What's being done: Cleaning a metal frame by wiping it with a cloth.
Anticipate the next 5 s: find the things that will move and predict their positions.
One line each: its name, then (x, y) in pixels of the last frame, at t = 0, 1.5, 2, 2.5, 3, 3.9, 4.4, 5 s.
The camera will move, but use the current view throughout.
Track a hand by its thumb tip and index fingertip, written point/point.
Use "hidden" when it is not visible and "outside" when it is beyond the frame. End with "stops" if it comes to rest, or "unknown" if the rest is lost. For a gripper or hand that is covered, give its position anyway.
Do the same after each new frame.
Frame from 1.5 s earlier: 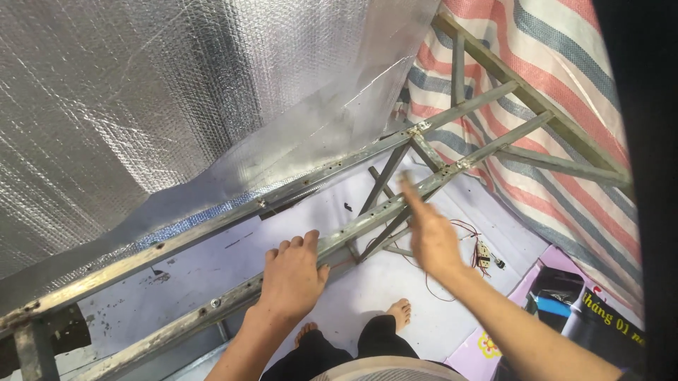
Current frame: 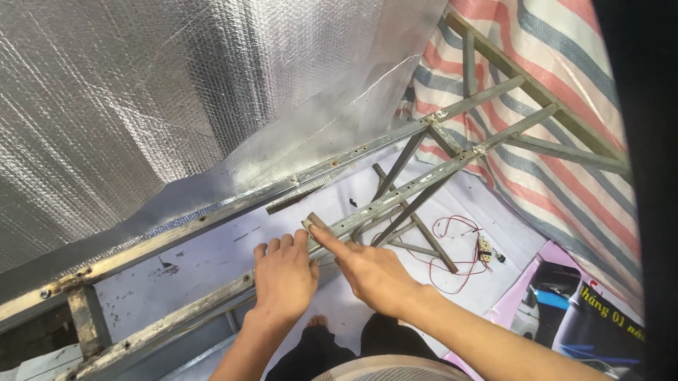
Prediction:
small folded brown abrasive cloth strip: (319, 225) (441, 172) (456, 168) (462, 166) (431, 171) (381, 196) (401, 179) (339, 209)
left hand: (310, 265)/(300, 243) (353, 260)/(345, 216) (357, 259)/(353, 218) (356, 256)/(350, 218) (360, 246)/(351, 207) (354, 247)/(340, 203) (310, 273)/(280, 222) (326, 260)/(289, 205)
right hand: (343, 265)/(318, 226) (450, 209)/(438, 170) (470, 206)/(454, 161) (473, 202)/(459, 169) (442, 209)/(426, 169) (398, 229)/(379, 192) (410, 218)/(402, 174) (348, 247)/(338, 209)

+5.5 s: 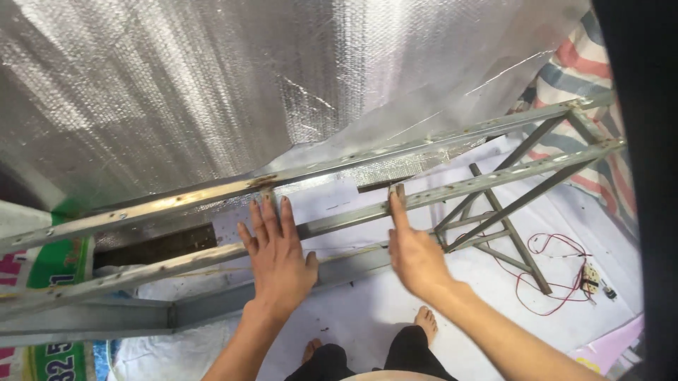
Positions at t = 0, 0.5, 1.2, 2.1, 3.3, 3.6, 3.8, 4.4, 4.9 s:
small folded brown abrasive cloth strip: (398, 195) (311, 216) (306, 218) (323, 213) (574, 171) (592, 168) (553, 176) (540, 176) (513, 188)
left hand: (311, 258)/(284, 199) (305, 267)/(286, 207) (299, 271)/(288, 206) (293, 272)/(265, 214) (456, 248)/(453, 189) (459, 250)/(455, 189) (458, 251)/(455, 190) (453, 248)/(451, 189) (451, 247)/(453, 187)
right hand: (394, 235)/(394, 193) (320, 258)/(308, 219) (329, 265)/(303, 220) (352, 262)/(318, 211) (578, 214)/(568, 173) (597, 214)/(587, 173) (562, 218)/(548, 174) (553, 219)/(538, 173) (524, 235)/(507, 189)

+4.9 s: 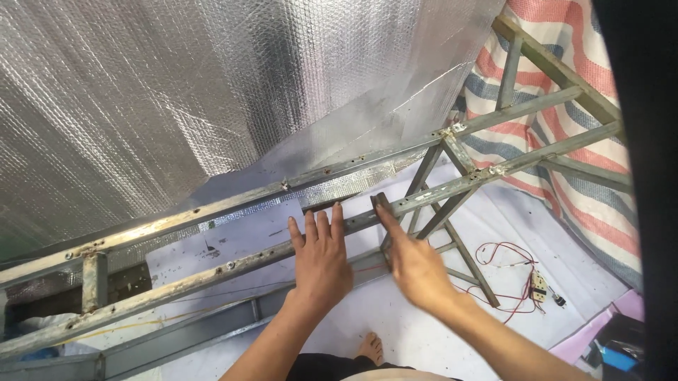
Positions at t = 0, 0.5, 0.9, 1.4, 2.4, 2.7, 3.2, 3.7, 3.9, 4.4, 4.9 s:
small folded brown abrasive cloth strip: (381, 204) (351, 215) (353, 198) (285, 222) (166, 265) (180, 260) (185, 256) (204, 253) (183, 250) (114, 277) (27, 318)
left hand: (339, 270)/(334, 207) (330, 261)/(327, 203) (302, 258)/(268, 199) (236, 293)/(205, 243) (176, 321)/(144, 265) (183, 319)/(158, 259) (177, 321)/(154, 259) (152, 321)/(110, 265) (129, 335)/(84, 279) (103, 358)/(54, 298) outside
right hand: (396, 253)/(376, 207) (357, 257)/(352, 216) (351, 240)/(349, 195) (284, 270)/(286, 220) (185, 311)/(168, 262) (199, 306)/(179, 259) (207, 302)/(187, 255) (198, 301)/(195, 249) (181, 295)/(183, 244) (118, 334)/(107, 275) outside/(25, 315)

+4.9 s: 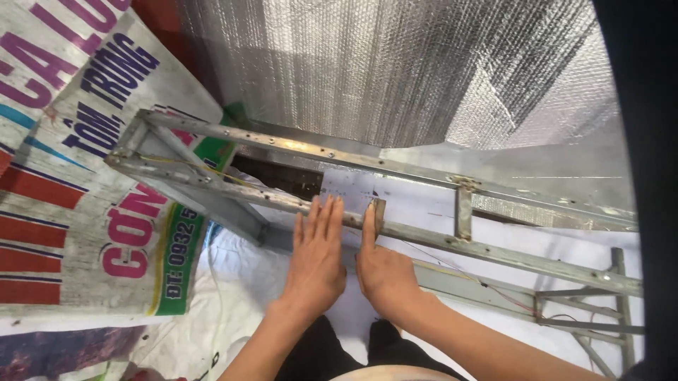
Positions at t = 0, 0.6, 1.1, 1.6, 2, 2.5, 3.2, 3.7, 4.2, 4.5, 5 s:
small folded brown abrasive cloth strip: (377, 213) (288, 183) (211, 163) (204, 164) (236, 164) (440, 261) (331, 336) outside outside outside outside
left hand: (334, 258)/(336, 203) (201, 206)/(185, 145) (198, 209)/(190, 154) (188, 208)/(171, 148) (193, 203)/(178, 148) (201, 203)/(184, 148) (207, 203)/(187, 145) (352, 319)/(368, 267) outside/(475, 341) outside/(552, 353) (623, 373)/(666, 343)
right hand: (360, 259)/(378, 211) (269, 226)/(281, 177) (212, 209)/(205, 162) (207, 212)/(200, 163) (242, 211)/(232, 159) (402, 282)/(445, 251) (333, 356)/(326, 333) outside outside outside outside

